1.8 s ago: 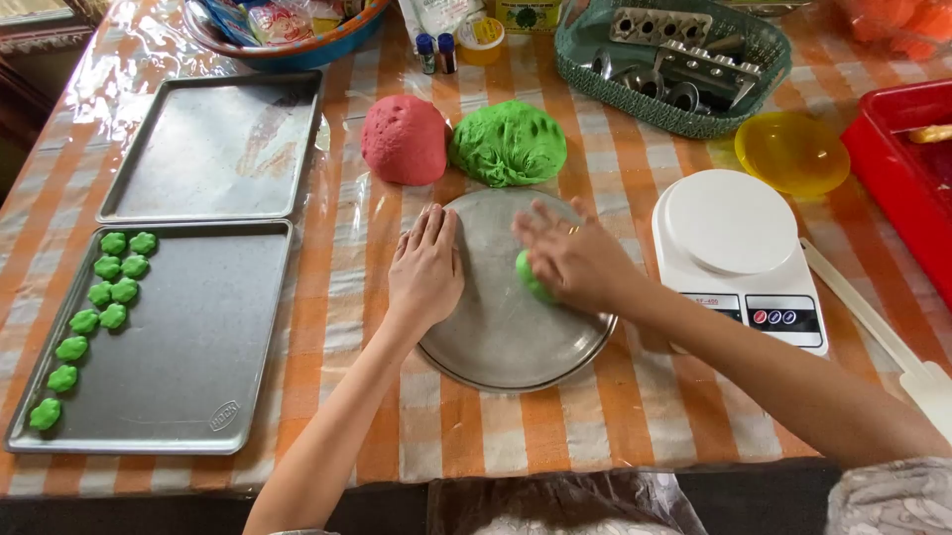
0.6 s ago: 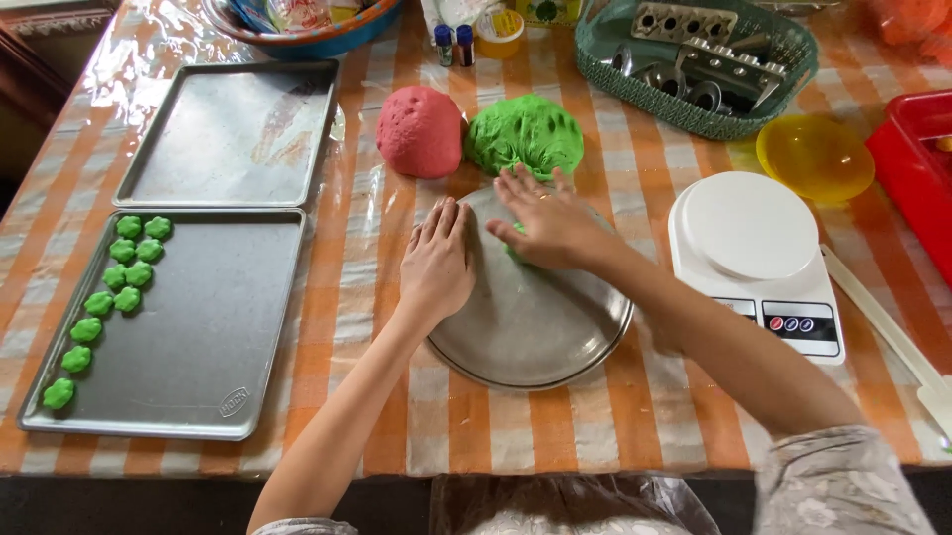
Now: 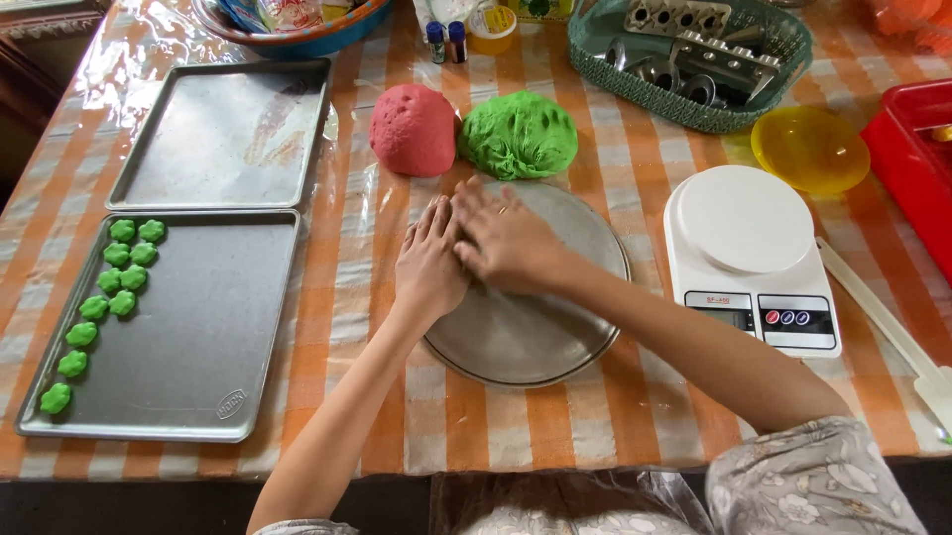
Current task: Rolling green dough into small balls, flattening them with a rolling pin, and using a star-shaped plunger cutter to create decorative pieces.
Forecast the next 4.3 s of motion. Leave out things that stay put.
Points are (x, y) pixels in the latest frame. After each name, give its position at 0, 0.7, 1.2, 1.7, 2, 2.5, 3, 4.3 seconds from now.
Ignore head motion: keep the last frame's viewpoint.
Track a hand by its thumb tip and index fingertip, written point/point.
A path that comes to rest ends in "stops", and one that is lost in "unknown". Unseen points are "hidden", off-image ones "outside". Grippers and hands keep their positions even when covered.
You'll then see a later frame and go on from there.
right hand: (455, 256)/(453, 206) (474, 302)/(448, 257) (459, 280)/(438, 228) (451, 257)/(434, 216) (514, 249)/(498, 219) (521, 277)/(521, 211) (510, 279)/(495, 246) (852, 105)/(837, 125)

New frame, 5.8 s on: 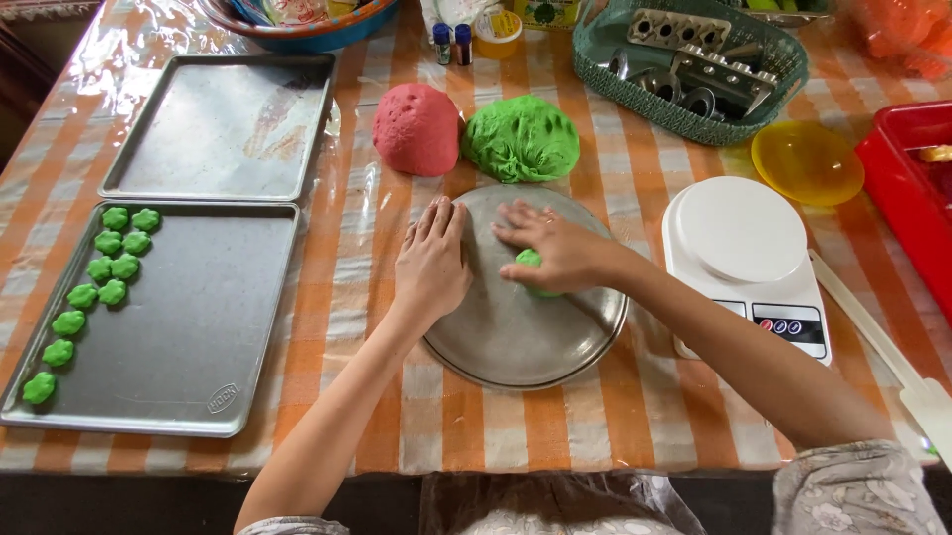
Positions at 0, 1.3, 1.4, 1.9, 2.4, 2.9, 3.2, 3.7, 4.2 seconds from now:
small piece of green dough: (537, 272) hidden hidden (518, 295) (515, 270) (522, 253) (527, 243) (523, 246) (524, 266)
right hand: (498, 276)/(491, 236) (485, 313)/(458, 273) (518, 305)/(496, 273) (501, 308)/(480, 259) (501, 302)/(479, 279) (485, 298)/(473, 275) (497, 239)/(496, 211) (512, 235)/(505, 216) (506, 283)/(503, 263)

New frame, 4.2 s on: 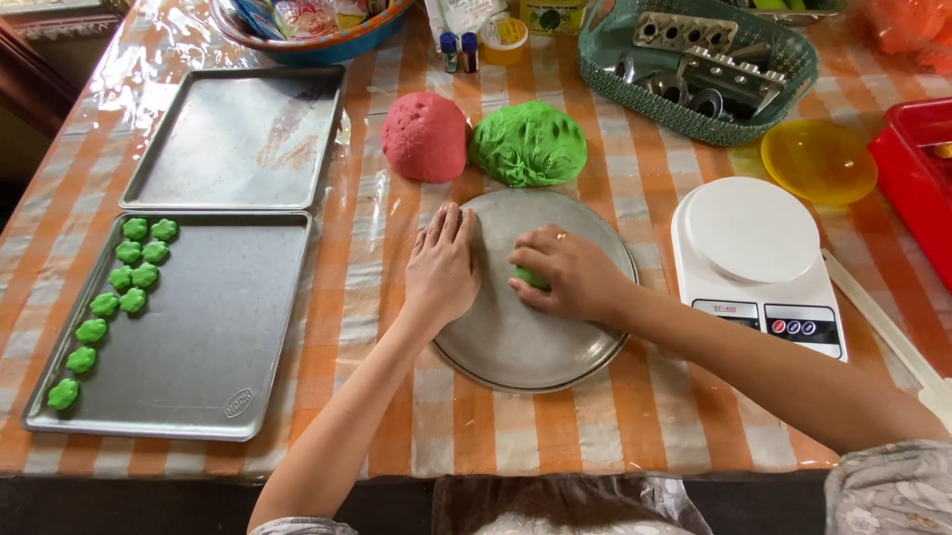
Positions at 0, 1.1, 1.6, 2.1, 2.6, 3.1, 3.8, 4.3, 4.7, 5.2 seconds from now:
small piece of green dough: (533, 272) (563, 254) stops
steel rolling pin: hidden hidden hidden (835, 192) (547, 260) (548, 248) (554, 292) (551, 301) (545, 281) (546, 267)
left hand: (472, 266)/(469, 216) (467, 254)/(470, 217) (467, 255)/(469, 219) (452, 218)/(441, 172) (499, 289)/(475, 267) (486, 271)/(475, 251) (473, 318)/(491, 291) (496, 321)/(492, 296) (495, 270)/(477, 286) (496, 252)/(486, 262)

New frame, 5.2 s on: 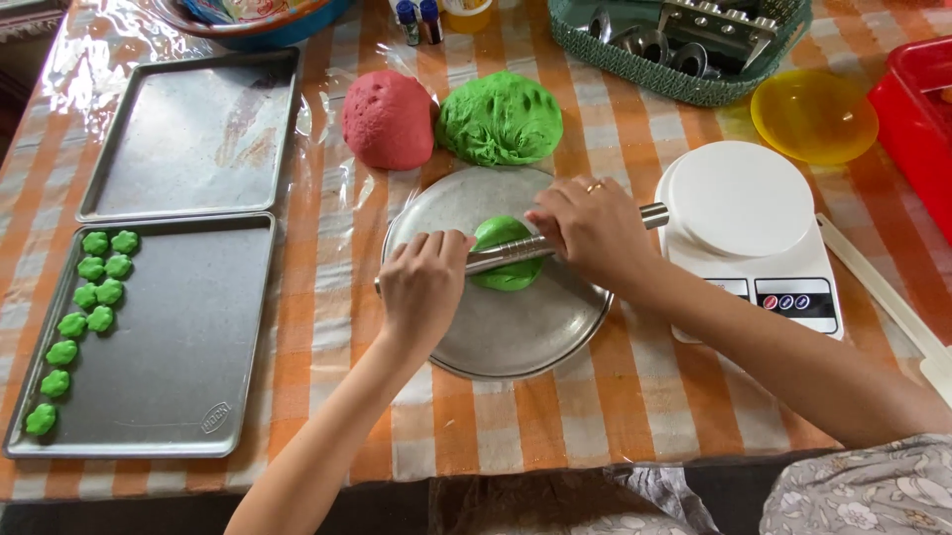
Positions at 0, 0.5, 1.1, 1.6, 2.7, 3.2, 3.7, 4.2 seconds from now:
steel rolling pin: (521, 250) (515, 229) (508, 207) (509, 223) (517, 260) (524, 292) (517, 261) (506, 227)
left hand: (465, 238)/(457, 249) (463, 201)/(454, 167) (447, 136)/(453, 123) (472, 230)/(452, 200) (498, 373)/(455, 261) (494, 369)/(462, 298) (483, 282)/(444, 236) (452, 204)/(435, 173)
right hand: (532, 216)/(545, 208) (531, 187)/(529, 149) (521, 125)/(525, 99) (536, 216)/(540, 163) (568, 342)/(561, 239) (575, 330)/(580, 269) (538, 264)/(541, 194) (517, 183)/(525, 135)

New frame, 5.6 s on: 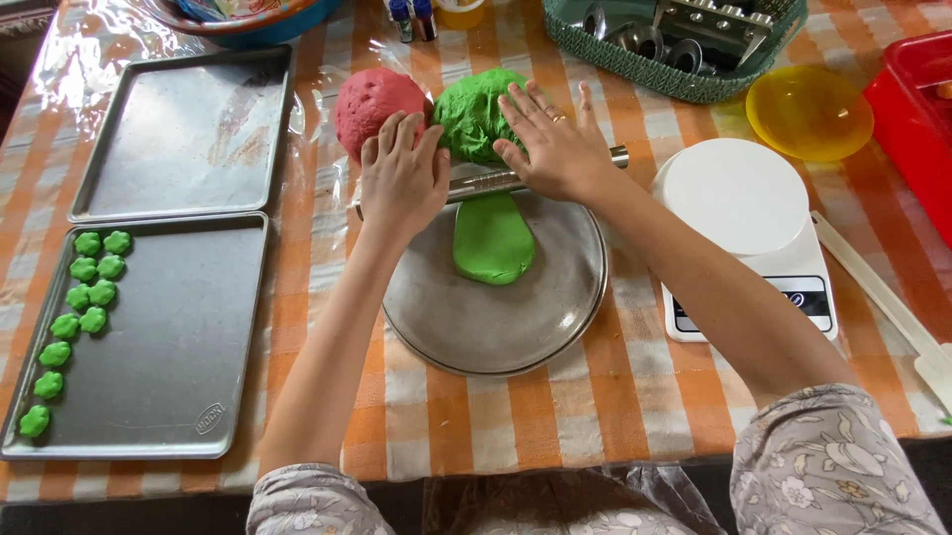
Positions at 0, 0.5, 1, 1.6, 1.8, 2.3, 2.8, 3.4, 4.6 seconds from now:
small piece of green dough: (492, 238) (492, 238) (481, 258) (491, 246) (490, 247) (495, 267) stops
steel rolling pin: (492, 183) (502, 223) (502, 228) (501, 225) (502, 226) (508, 253) (514, 267) (520, 289) (517, 337)
left hand: (444, 151)/(438, 131) (469, 245)/(446, 202) (456, 261)/(450, 216) (446, 249)/(450, 228) (447, 249)/(454, 231) (463, 284)/(448, 240) (483, 407)/(454, 273) (485, 396)/(451, 303) (450, 364)/(447, 340)
right hand: (492, 144)/(500, 96) (523, 246)/(524, 186) (493, 288)/(469, 233) (468, 195)/(456, 188) (478, 222)/(469, 219) (548, 283)/(554, 219) (577, 371)/(560, 247) (579, 369)/(582, 260) (609, 343)/(592, 315)

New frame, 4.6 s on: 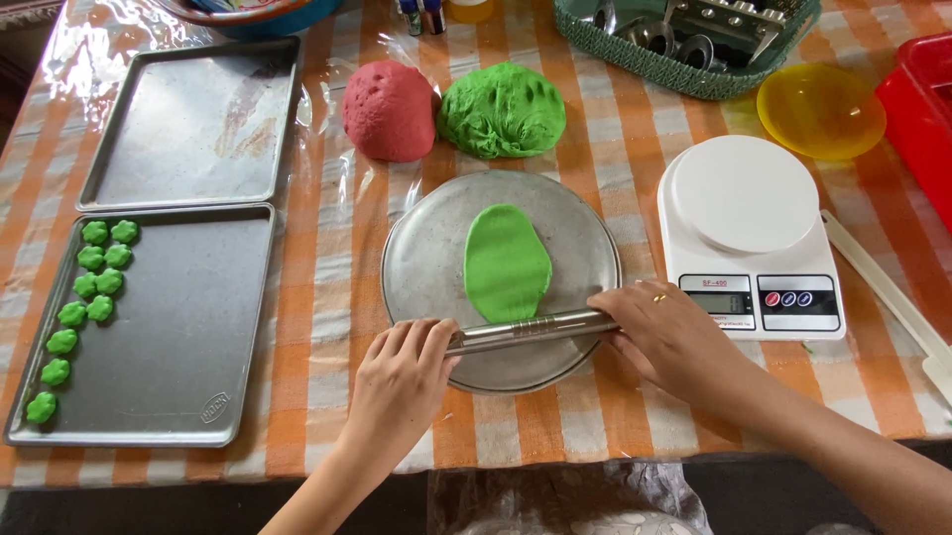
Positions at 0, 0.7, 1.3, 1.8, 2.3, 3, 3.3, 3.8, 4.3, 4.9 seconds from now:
steel rolling pin: (521, 331) (518, 259) (512, 217) (502, 199) (500, 187) (500, 191) (506, 207) (508, 222) stops
left hand: (453, 357)/(451, 333) (457, 286)/(462, 241) (454, 197)/(445, 167) (421, 155)/(424, 169) (455, 174)/(443, 185) (462, 212)/(440, 189) (475, 271)/(442, 204) (478, 342)/(445, 224) (481, 348)/(448, 217) (460, 255)/(456, 218)
right hand: (614, 339)/(597, 311) (564, 266)/(554, 217) (536, 180)/(534, 130) (522, 117)/(530, 62) (519, 189)/(527, 135) (534, 209)/(538, 172) (540, 260)/(543, 194) (554, 307)/(550, 202) (485, 242)/(482, 205) (476, 210)/(476, 219)

